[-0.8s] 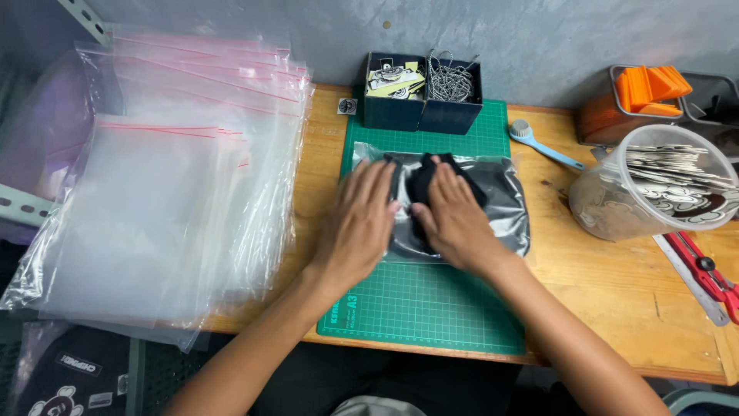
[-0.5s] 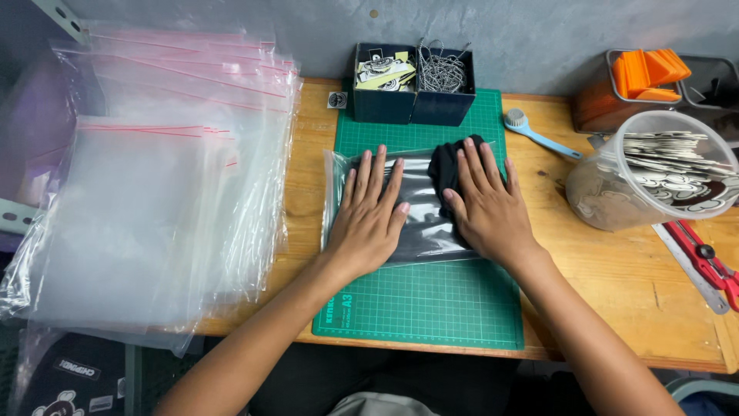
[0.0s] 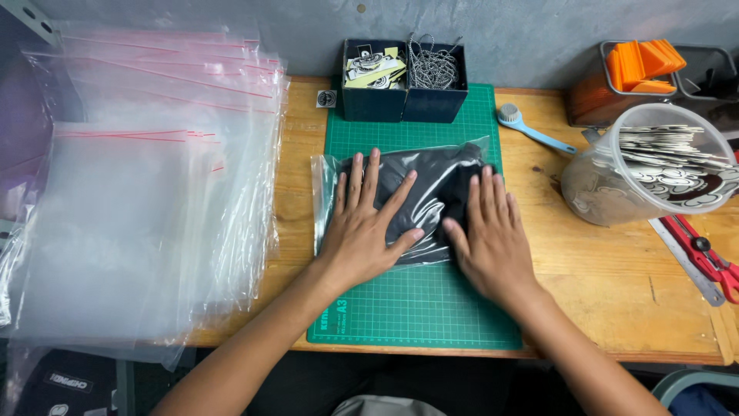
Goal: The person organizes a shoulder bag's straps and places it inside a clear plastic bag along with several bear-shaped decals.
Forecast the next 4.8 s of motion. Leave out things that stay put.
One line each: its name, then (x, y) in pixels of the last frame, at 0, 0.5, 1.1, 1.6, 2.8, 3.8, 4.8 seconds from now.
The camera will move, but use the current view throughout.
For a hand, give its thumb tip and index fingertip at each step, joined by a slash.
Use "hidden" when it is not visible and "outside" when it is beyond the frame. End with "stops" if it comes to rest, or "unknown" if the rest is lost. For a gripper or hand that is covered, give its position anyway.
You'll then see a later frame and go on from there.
clear plastic bag containing black shoulder bag and decals: (406, 208) (408, 208) (401, 194) (396, 182) (408, 223) stops
black cloth: (463, 199) (481, 203) (502, 144) stops
left hand: (421, 231)/(412, 170) (421, 229)/(409, 169) (464, 230)/(466, 195) (296, 194)/(309, 163) (415, 231)/(406, 178) stops
right hand: (442, 223)/(467, 179) (484, 226)/(492, 186) (533, 143)/(541, 109) (486, 167)/(476, 144) (468, 177)/(474, 144) (419, 210)/(420, 164) (485, 172)/(489, 148)

